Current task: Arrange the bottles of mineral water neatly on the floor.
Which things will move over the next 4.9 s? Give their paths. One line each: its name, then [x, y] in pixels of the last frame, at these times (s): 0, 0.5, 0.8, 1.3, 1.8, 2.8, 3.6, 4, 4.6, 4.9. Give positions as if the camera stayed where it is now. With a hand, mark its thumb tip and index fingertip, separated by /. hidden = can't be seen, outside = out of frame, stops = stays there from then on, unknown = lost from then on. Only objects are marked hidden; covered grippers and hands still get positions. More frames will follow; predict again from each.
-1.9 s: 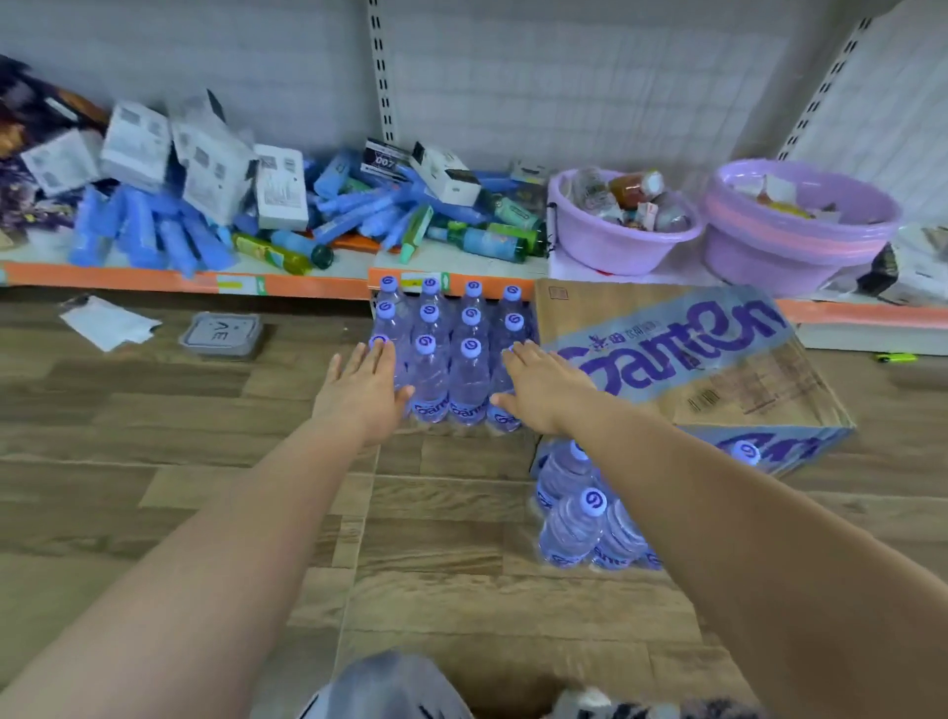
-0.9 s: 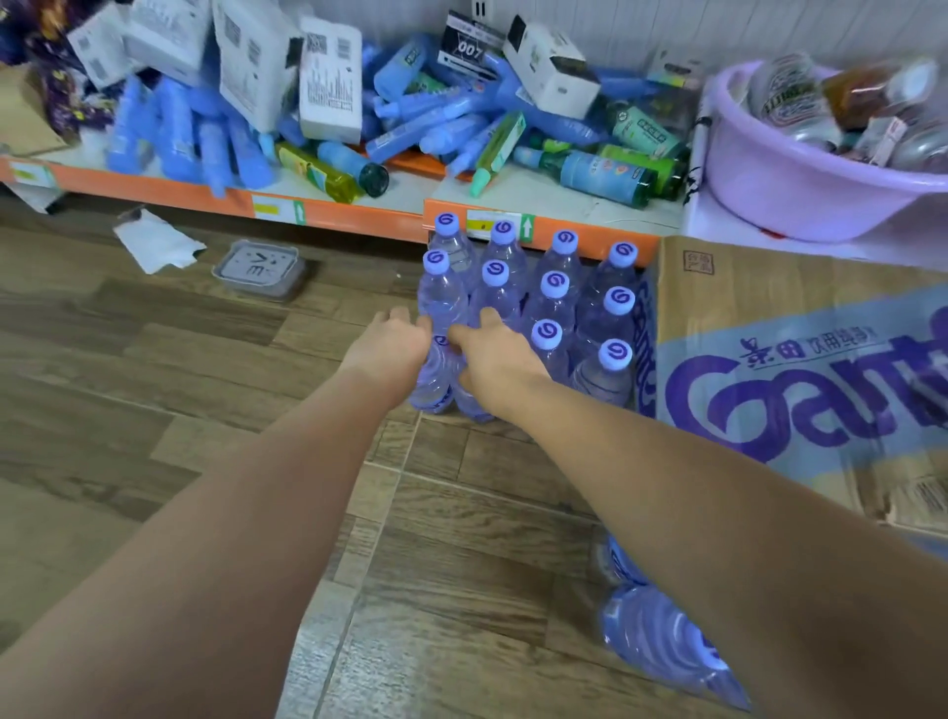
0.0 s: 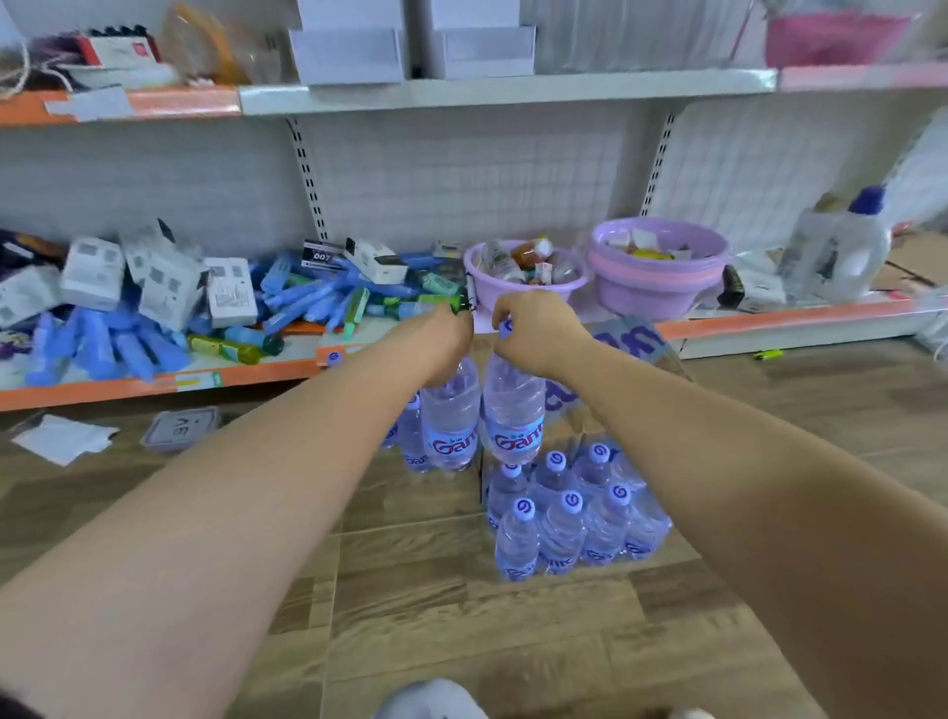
Ganten water bottle: [450, 411] [645, 397] [704, 402] [691, 440] [680, 469] [673, 457] stops
Ganten water bottle: [512, 403] [709, 394] [758, 403] [736, 442] [709, 463] stops
Ganten water bottle: [414, 420] [414, 420] [414, 420] [414, 420] [414, 420] hidden [417, 421] [408, 423] [462, 341] [589, 338]
Ganten water bottle: [449, 423] [449, 423] [449, 423] [449, 423] [449, 423] hidden [443, 418] [439, 412] [514, 339] [651, 335]
left hand: [445, 343]/[448, 329] [651, 347]/[646, 342] [708, 360]/[707, 363] [698, 407]/[685, 403] [688, 439]/[677, 424] [512, 356]/[503, 340] [407, 409]/[414, 398] [403, 399]/[402, 389] [469, 302]/[460, 301] [593, 293]/[585, 291]
right hand: [492, 336]/[494, 322] [713, 336]/[698, 325] [768, 352]/[753, 344] [747, 402]/[731, 396] [716, 433]/[705, 425] [544, 380]/[551, 353] [457, 407]/[443, 396] [447, 393]/[442, 392] [508, 301]/[503, 289] [643, 280]/[635, 268]

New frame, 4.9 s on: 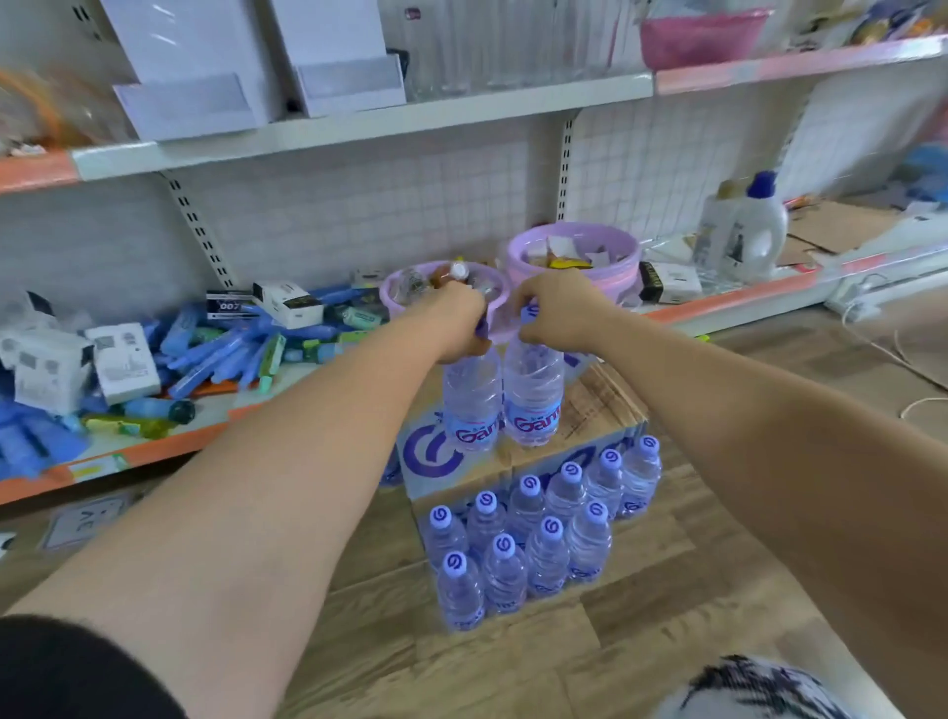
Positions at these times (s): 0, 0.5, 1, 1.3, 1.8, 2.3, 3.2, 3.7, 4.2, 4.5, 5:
Ganten water bottle: [472, 397] [655, 449] [659, 499] [650, 512] [639, 523] [632, 518] stops
Ganten water bottle: [533, 387] [720, 435] [715, 487] [690, 497] [679, 502] [661, 504] stops
Ganten water bottle: [338, 445] [338, 445] [338, 445] [338, 445] [338, 445] [338, 445] [338, 445] [340, 462] [324, 503] [340, 548] [436, 593]
Ganten water bottle: [371, 439] [371, 439] [371, 439] [371, 439] [371, 439] [371, 439] [371, 439] [360, 455] [348, 479] [379, 514] [505, 599]
left hand: [478, 342]/[467, 344] [651, 399]/[653, 399] [650, 465]/[653, 459] [642, 485]/[638, 479] [645, 502]/[631, 488] [562, 420]/[545, 409] [334, 439]/[336, 415] [320, 451]/[327, 432] [313, 477]/[311, 456] [333, 500]/[321, 489] [435, 550]/[415, 552]
right hand: [524, 325]/[518, 310] [702, 383]/[692, 370] [700, 456]/[708, 452] [675, 470]/[664, 458] [675, 487]/[662, 470] [591, 445]/[594, 429] [358, 439]/[362, 406] [365, 437]/[363, 431] [338, 455]/[337, 446] [355, 474]/[356, 455] [482, 533]/[480, 516]

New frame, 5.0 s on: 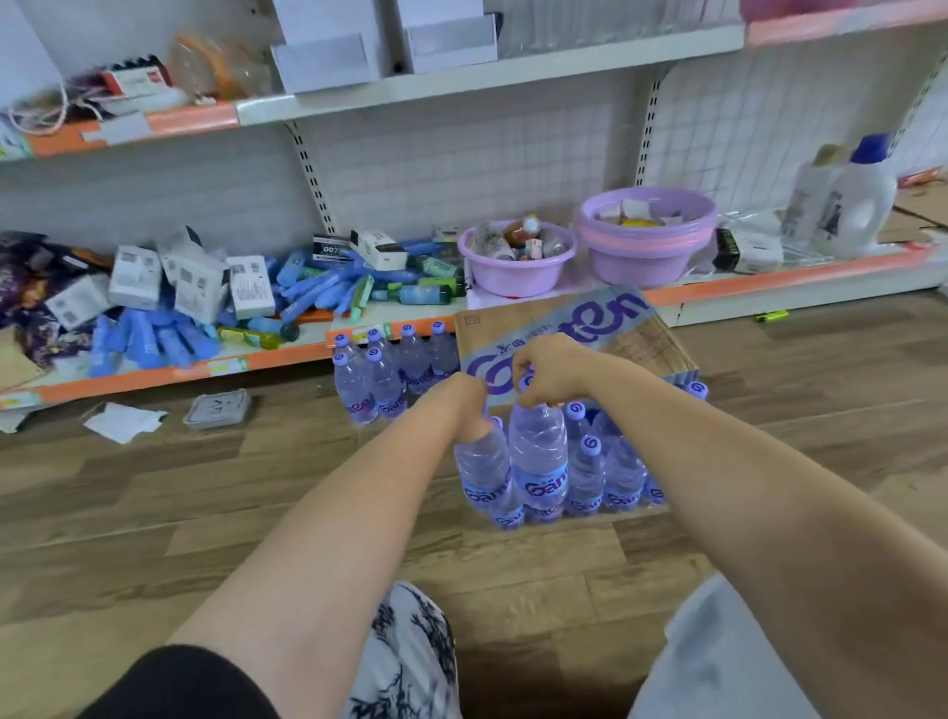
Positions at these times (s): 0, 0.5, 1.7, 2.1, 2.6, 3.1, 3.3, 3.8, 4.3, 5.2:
Ganten water bottle: [483, 463] [518, 517] [512, 534] [514, 542] stops
Ganten water bottle: [538, 449] [569, 506] [554, 526] stops
Ganten water bottle: [354, 388] [354, 388] [354, 388] [354, 388] [354, 388] [354, 388] [355, 391] [349, 430] [363, 388] [590, 444]
Ganten water bottle: [385, 383] [385, 383] [385, 383] [385, 383] [385, 383] [385, 383] [377, 388] [390, 411] [413, 383] [649, 440]
left hand: [486, 417]/[469, 418] [522, 484]/[514, 478] [518, 514]/[509, 494] [506, 482]/[491, 460] [356, 385]/[348, 363] [345, 367]/[348, 341] [343, 377]/[351, 360] [334, 402]/[342, 390] [361, 353]/[353, 344] [606, 405]/[583, 390]
right hand: [525, 400]/[525, 390] [565, 477]/[557, 462] [560, 499]/[550, 487] [535, 464]/[540, 462] [408, 390]/[415, 371] [372, 368]/[364, 344] [384, 372]/[373, 361] [380, 387]/[381, 382] [404, 345]/[400, 346] [649, 391]/[644, 380]

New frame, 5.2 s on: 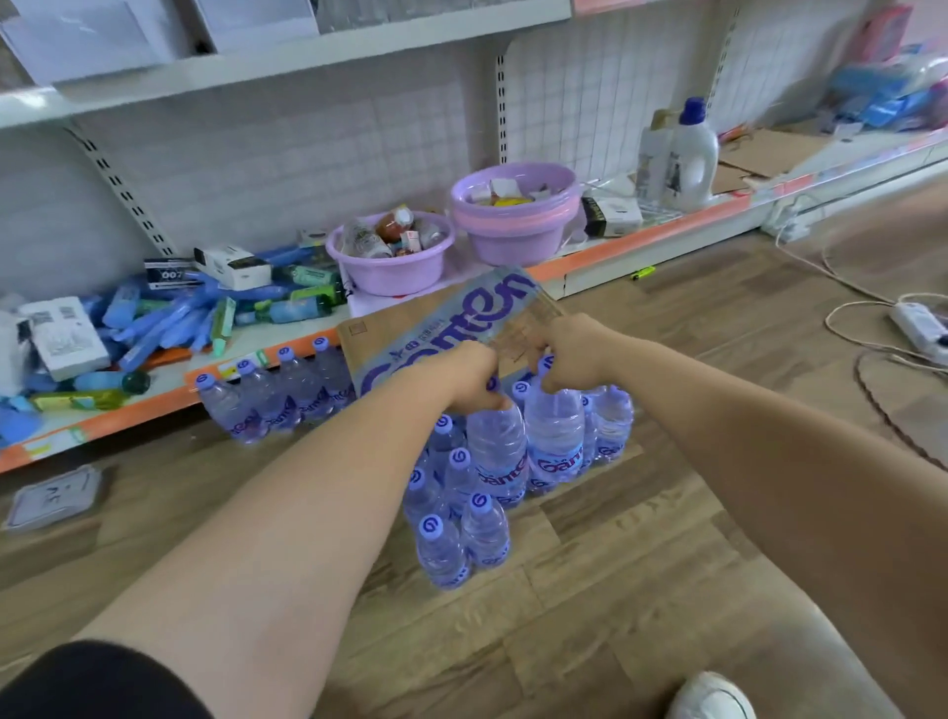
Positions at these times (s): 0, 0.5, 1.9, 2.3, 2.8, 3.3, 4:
Ganten water bottle: [498, 446] [529, 488] [530, 508] stops
Ganten water bottle: [554, 430] [572, 466] [569, 495] stops
Ganten water bottle: [230, 408] [230, 408] [230, 408] [230, 408] [230, 408] [216, 411] [197, 367]
Ganten water bottle: [265, 396] [265, 396] [265, 396] [265, 396] [265, 396] [253, 403] [250, 359]
left hand: [506, 402]/[480, 392] [533, 457]/[524, 444] [487, 424]/[469, 409] [269, 397]/[248, 367] [208, 390]/[214, 357] [190, 402]/[198, 389] [188, 332]/[180, 325]
right hand: [544, 380]/[538, 368] [574, 433]/[558, 422] [486, 411]/[489, 396] [310, 400]/[317, 376] [242, 381]/[233, 355] [248, 379]/[241, 376] [230, 328]/[226, 323]

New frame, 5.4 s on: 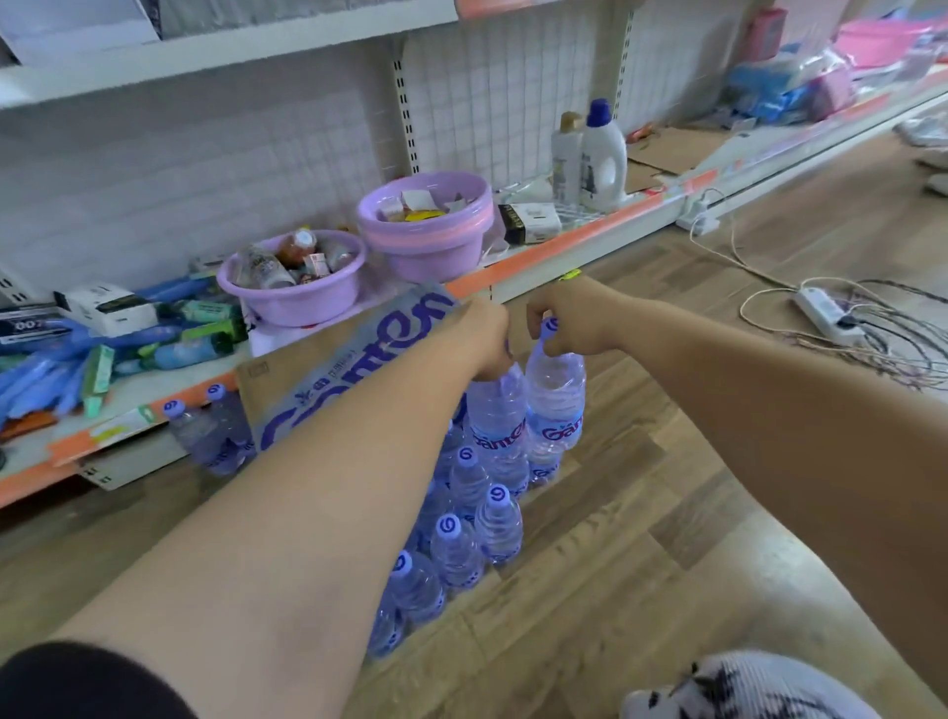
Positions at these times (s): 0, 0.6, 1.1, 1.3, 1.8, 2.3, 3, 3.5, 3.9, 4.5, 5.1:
Ganten water bottle: [498, 414] [544, 471] [543, 495] [544, 496] [533, 494] stops
Ganten water bottle: [554, 388] [588, 444] [581, 462] [580, 464] [558, 486] stops
Ganten water bottle: [199, 436] [199, 436] [199, 436] [199, 436] [199, 436] [199, 436] [199, 436] [197, 469] [162, 541] [207, 647] [340, 685]
Ganten water bottle: [231, 417] [231, 417] [231, 417] [231, 417] [231, 417] [231, 417] [231, 417] [222, 457] [191, 520] [237, 555] [402, 621]
left hand: [501, 350]/[487, 354] [542, 437]/[537, 427] [543, 471]/[540, 459] [547, 476]/[540, 459] [499, 428]/[480, 412] [183, 424]/[159, 396] [169, 428]/[175, 393] [144, 448]/[159, 427] [113, 507]/[129, 488] [158, 627]/[135, 613] [332, 667]/[302, 661]
right hand: [547, 344]/[534, 332] [582, 418]/[566, 409] [577, 445]/[561, 437] [578, 448]/[560, 440] [485, 433]/[487, 388] [220, 438]/[217, 382] [214, 417]/[200, 384] [216, 433]/[215, 429] [166, 494]/[174, 487] [175, 516]/[173, 497] [391, 599]/[378, 579]

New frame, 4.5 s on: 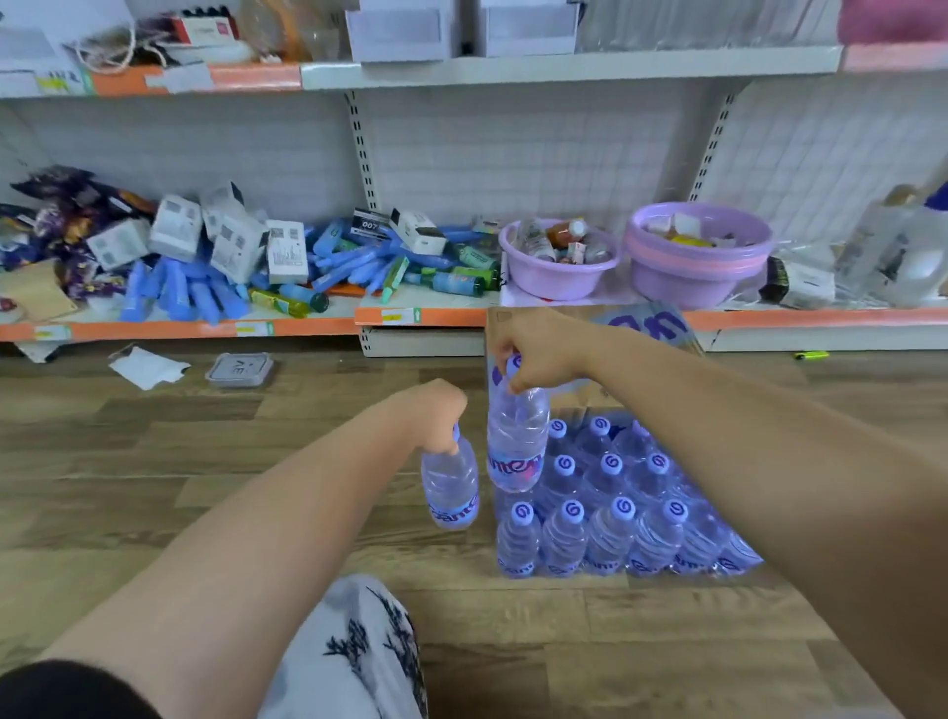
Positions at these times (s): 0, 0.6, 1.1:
Ganten water bottle: [450, 480] [514, 564] [525, 585]
Ganten water bottle: [517, 430] [583, 548] [578, 575]
left hand: [451, 447]/[436, 432] [529, 543]/[514, 525] [530, 564]/[524, 554]
right hand: [508, 383]/[503, 371] [592, 524]/[582, 506] [590, 551]/[577, 534]

